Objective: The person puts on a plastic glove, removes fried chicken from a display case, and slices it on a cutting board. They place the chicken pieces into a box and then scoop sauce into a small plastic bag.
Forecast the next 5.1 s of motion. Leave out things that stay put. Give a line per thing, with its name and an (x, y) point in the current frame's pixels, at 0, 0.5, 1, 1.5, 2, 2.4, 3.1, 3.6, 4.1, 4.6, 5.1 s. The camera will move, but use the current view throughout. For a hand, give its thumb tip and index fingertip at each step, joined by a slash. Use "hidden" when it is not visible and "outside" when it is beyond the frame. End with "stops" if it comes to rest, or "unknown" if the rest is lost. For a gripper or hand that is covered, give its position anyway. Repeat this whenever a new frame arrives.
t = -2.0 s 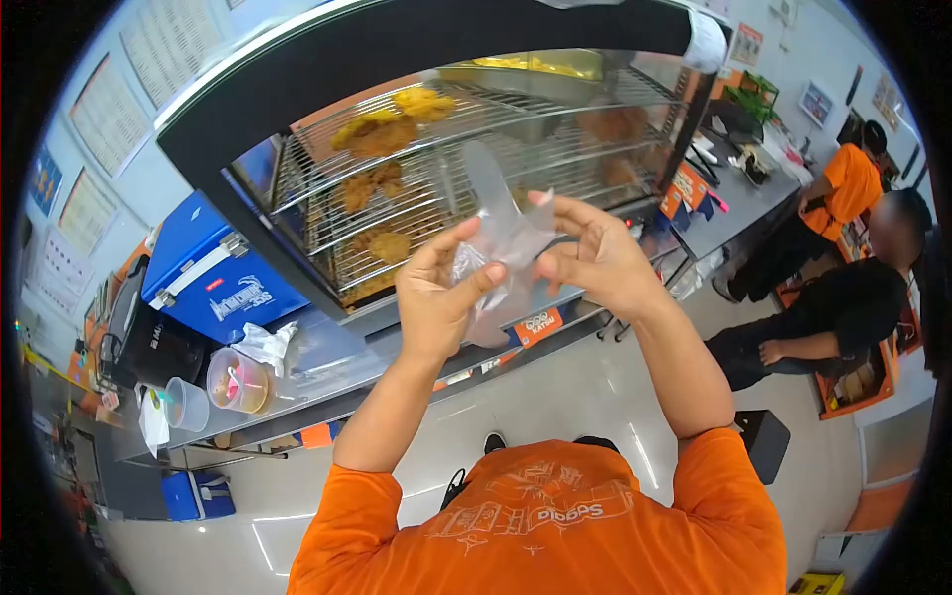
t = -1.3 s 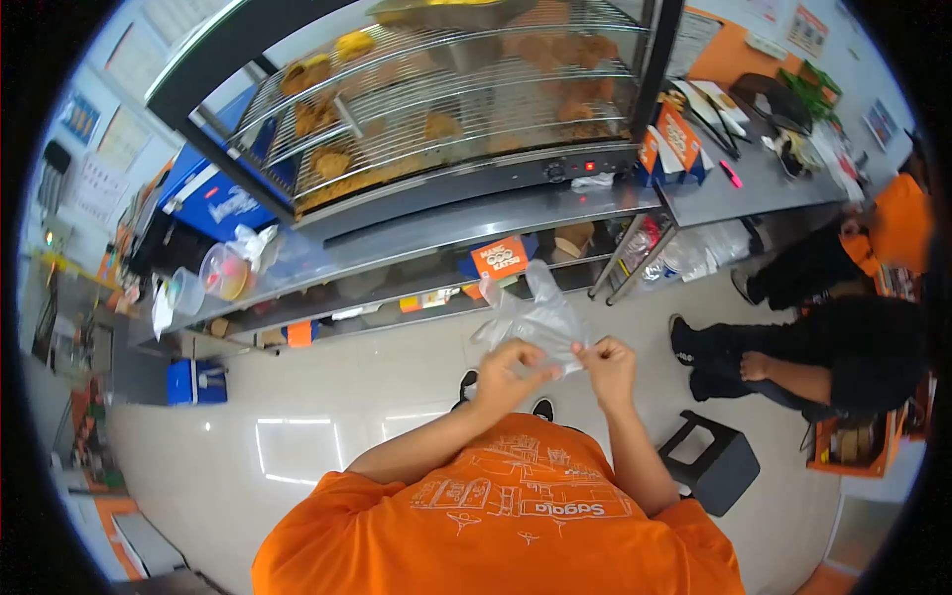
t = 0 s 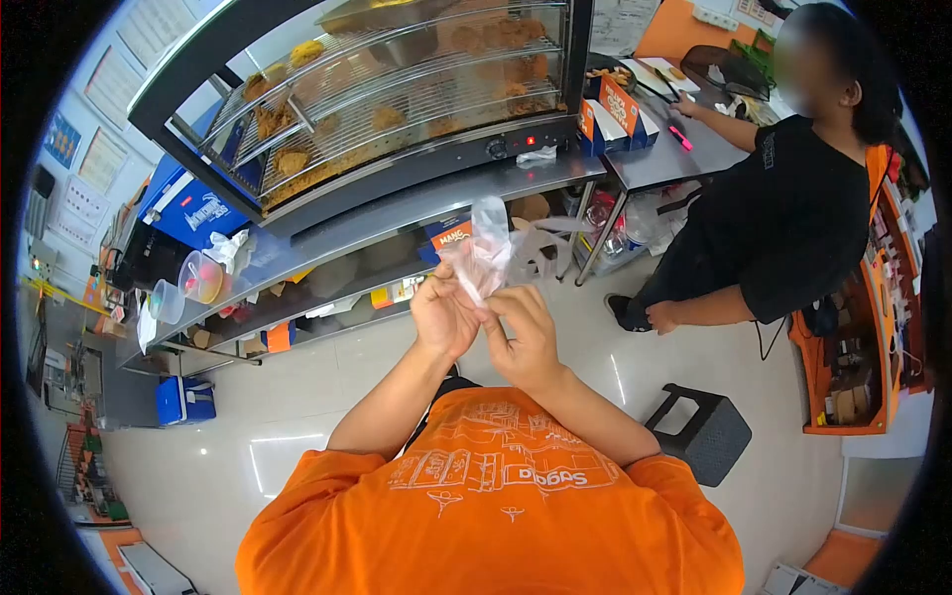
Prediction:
left hand: (454, 263)/(478, 247) (457, 245)/(482, 224) (452, 224)/(498, 190) (464, 210)/(517, 223) (458, 230)/(515, 246) (449, 245)/(462, 217) (423, 237)/(483, 224) (416, 234)/(472, 233) (396, 235)/(451, 210) (322, 191)/(392, 135) (177, 261)/(197, 183)
right hand: (485, 313)/(489, 305) (472, 320)/(474, 312) (477, 295)/(480, 289) (482, 296)/(485, 289) (482, 300)/(487, 293) (466, 311)/(470, 304) (524, 256)/(535, 248) (533, 259)/(546, 252) (445, 311)/(445, 304) (397, 343)/(381, 338) (337, 377)/(320, 367)

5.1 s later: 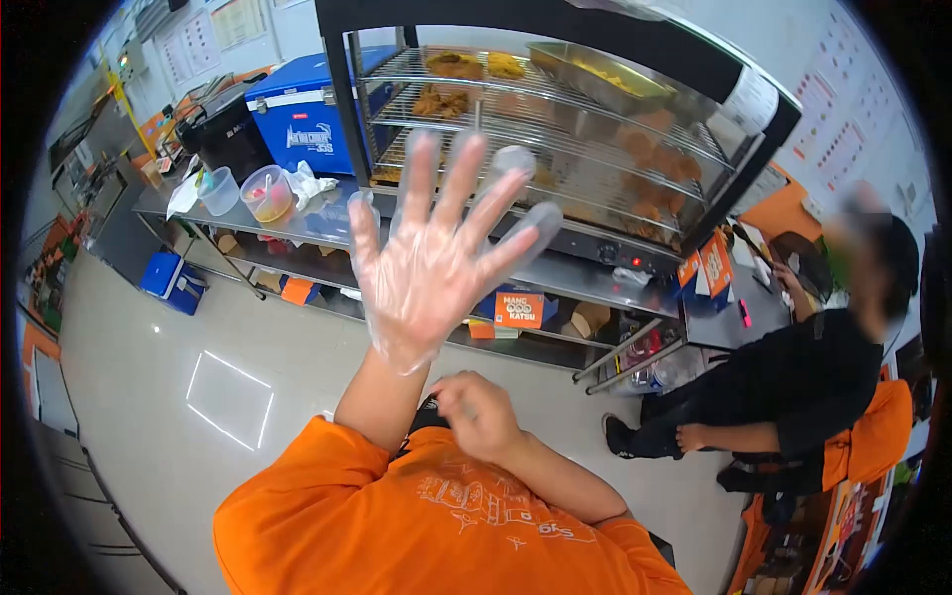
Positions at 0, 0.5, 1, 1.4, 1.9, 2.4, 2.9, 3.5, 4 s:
darker fried chicken cutlet: (455, 70) (455, 70) (455, 70) (434, 53) (427, 47) (450, 49) stops
left hand: (346, 202)/(438, 146) (349, 183)/(405, 186) (432, 52)/(428, 42) (431, 46)/(430, 34) (428, 26)/(417, 20) (429, 52)/(406, 48) (423, 72)/(420, 46) (445, 53)/(449, 35) (442, 58)/(450, 41)
right hand: (434, 410)/(419, 391) (399, 275)/(402, 265) (441, 280)/(445, 277) (479, 291)/(482, 293) (470, 287)/(473, 289) (467, 301)/(471, 303) (480, 290)/(486, 289) (493, 321)/(498, 320) (489, 324)/(494, 323)

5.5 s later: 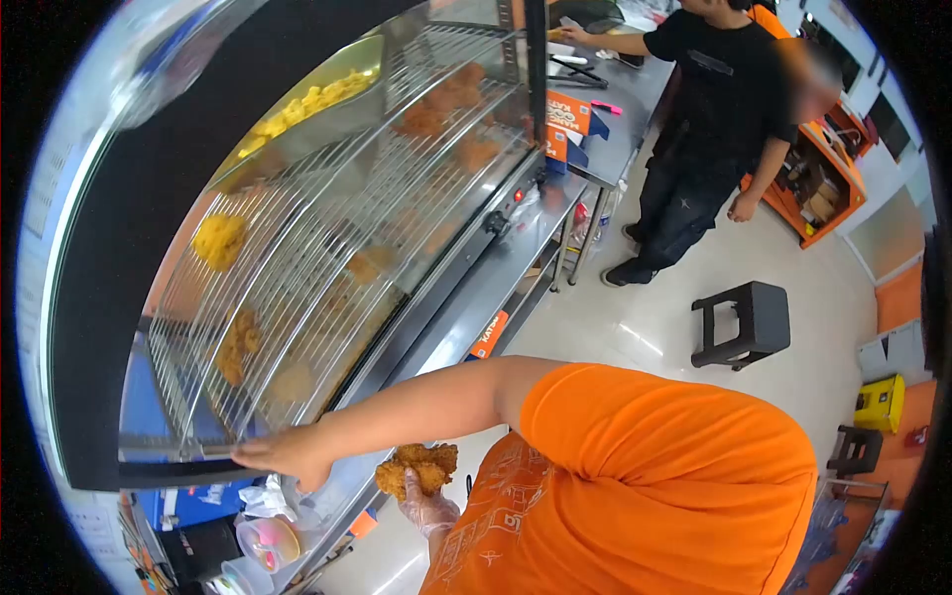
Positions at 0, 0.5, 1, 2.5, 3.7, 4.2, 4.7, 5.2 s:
golden fried chicken cutlet: (405, 477) (528, 294) (596, 124) (576, 56) (524, 52) (529, 38) (542, 45) (544, 38)
darker fried chicken cutlet: (431, 460) (550, 286) (610, 120) (579, 54) (539, 47) (541, 33) stops
white-handled knife: hidden (550, 56) (550, 56) (550, 56) (579, 51) (575, 45) (589, 39) (556, 39)
black tongs: (576, 74) (576, 74) (576, 74) (572, 84) (572, 96) stops
left hand: (405, 470)/(404, 467) (529, 287)/(512, 290) (592, 118)/(572, 123) (575, 54)/(557, 68) (520, 51)/(514, 58) (526, 37)/(519, 46) (544, 45)/(529, 45) (541, 41)/(526, 40)
right hand: (304, 492)/(234, 452) (611, 212)/(597, 199) (663, 112)/(657, 106) (573, 72)/(575, 70) (598, 52)/(593, 52) (599, 48)/(595, 47) (612, 47)/(611, 50) (576, 38)/(580, 44)

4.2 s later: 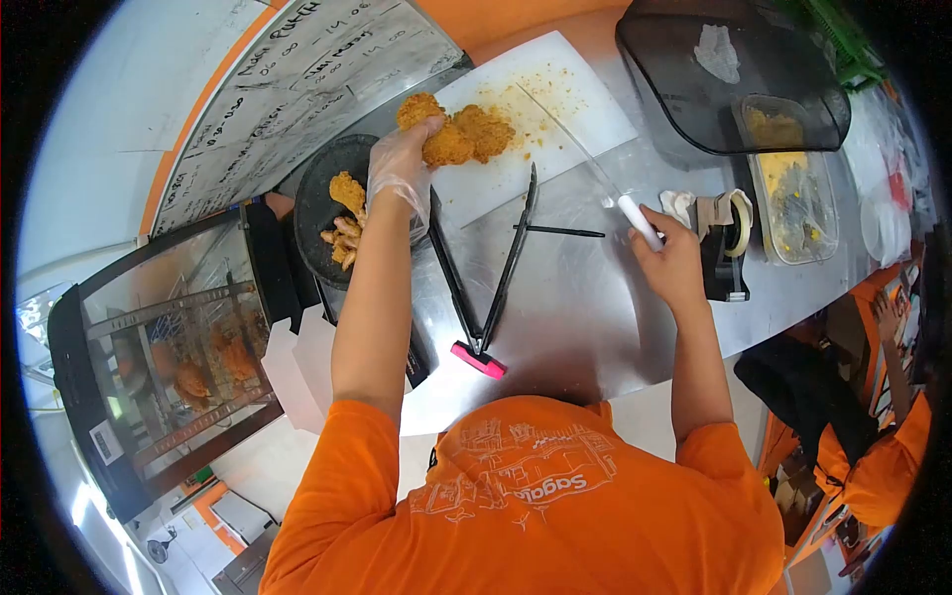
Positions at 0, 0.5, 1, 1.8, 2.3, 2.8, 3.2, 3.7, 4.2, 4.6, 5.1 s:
golden fried chicken cutlet: (434, 131) (544, 99) (537, 97) stops
white-handled knife: (595, 168) (645, 182) (564, 120) (568, 128) (592, 110) (604, 113) (573, 131) (562, 136) (566, 132) (560, 128) (548, 138)
left hand: (435, 118)/(431, 121) (549, 101)/(532, 72) (501, 120)/(475, 94) (551, 62)/(539, 39) (538, 115)/(513, 81) (540, 120)/(520, 78) (520, 83)/(490, 61) (537, 56)/(530, 37) (538, 60)/(530, 34) (540, 39)/(537, 13) (522, 59)/(521, 36)
right hand: (635, 234)/(643, 212) (659, 264)/(669, 252) (609, 160)/(622, 169) (593, 155)/(618, 166) (634, 156)/(640, 191) (649, 166)/(641, 202) (621, 176)/(631, 198) (596, 175)/(614, 193) (600, 167)/(619, 189) (596, 167)/(614, 189) (581, 175)/(604, 192)

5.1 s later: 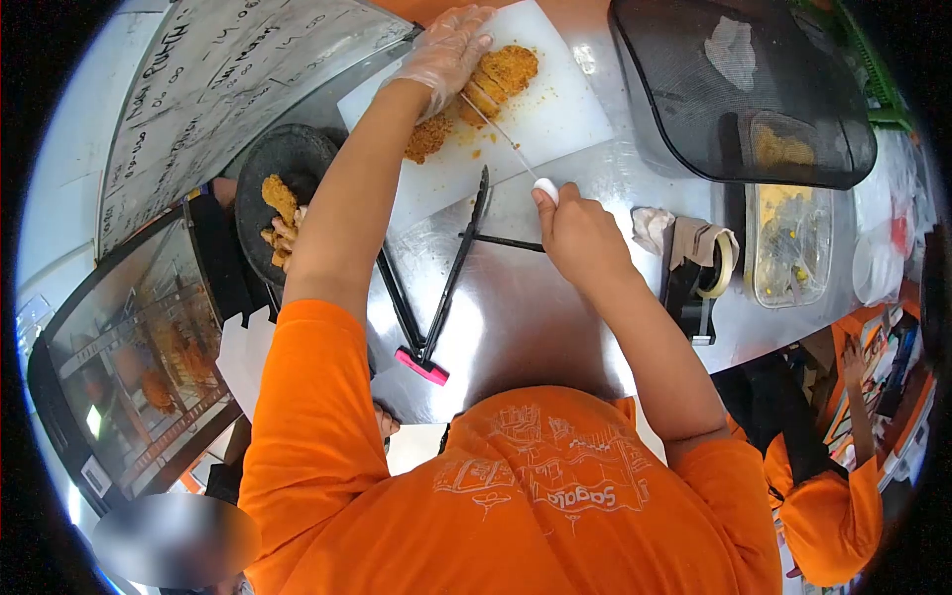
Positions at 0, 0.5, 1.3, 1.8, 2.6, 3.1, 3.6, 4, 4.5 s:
golden fried chicken cutlet: (497, 83) (497, 83) (497, 83) (497, 83) (497, 83) (497, 83) (497, 83) (512, 58) (522, 60)
white-handled knife: (504, 140) (509, 136) (545, 100) (545, 104) (555, 89) (546, 95) (594, 80) (630, 158) (652, 201)
left hand: (483, 37)/(485, 6) (488, 20)/outside outside (536, 5)/outside outside outside outside (549, 48)/(469, 41) (553, 71)/(505, 50)
right hand: (538, 193)/(565, 211) (547, 182)/(571, 204) (576, 150)/(597, 177) (572, 149)/(596, 177) (584, 134)/(607, 163) (571, 139)/(598, 166) (631, 173)/(630, 202) (668, 264)/(658, 273) (681, 312)/(670, 313)

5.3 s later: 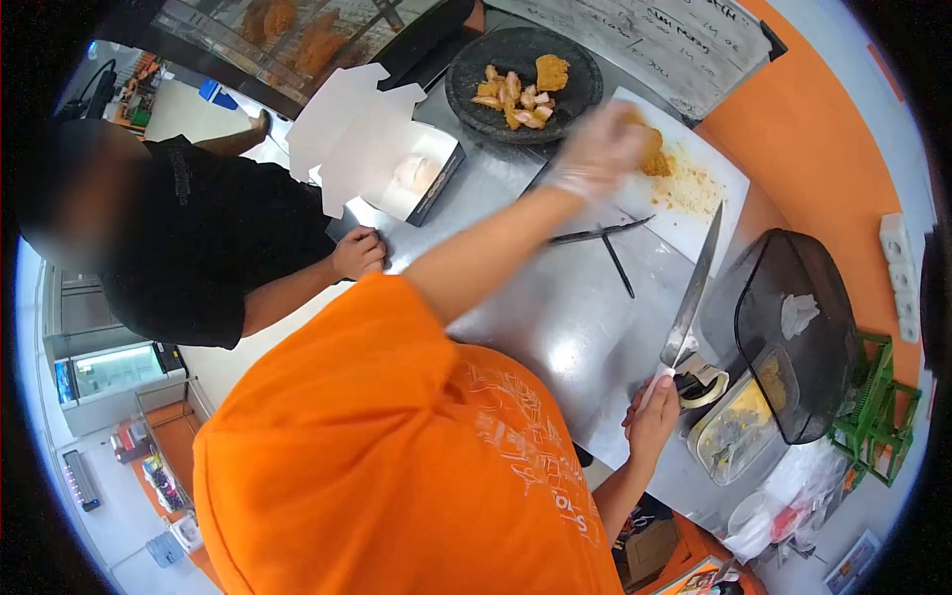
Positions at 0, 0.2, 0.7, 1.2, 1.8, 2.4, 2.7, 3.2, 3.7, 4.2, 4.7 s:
golden fried chicken cutlet: (628, 122) (449, 120) (432, 145) (437, 147) (440, 153) (432, 147) stops
darker fried chicken cutlet: (650, 152) (650, 152) (650, 152) (650, 152) (650, 152) (663, 160) (696, 178) stops
white-handled knife: (689, 302) (666, 288) (647, 283) (663, 294) (662, 290) (693, 284) (698, 282) (703, 218) (691, 221) (709, 209) (715, 229)
left hand: (637, 132)/(636, 121) (454, 129)/(454, 105) (420, 143)/(433, 108) (436, 152)/(440, 138) (437, 151)/(444, 142) (657, 170)/(660, 143) (703, 171)/(689, 159) (725, 132)/(713, 128) (729, 177)/(729, 168) (715, 154)/(710, 123) (677, 202)/(698, 154)
right hand: (670, 377)/(646, 387) (656, 364)/(632, 375) (634, 363)/(615, 377) (646, 373)/(624, 385) (645, 369)/(625, 378) (672, 363)/(646, 371) (680, 353)/(654, 363) (701, 277)/(682, 300) (691, 259)/(681, 285) (705, 263)/(688, 284) (707, 290)/(678, 310)

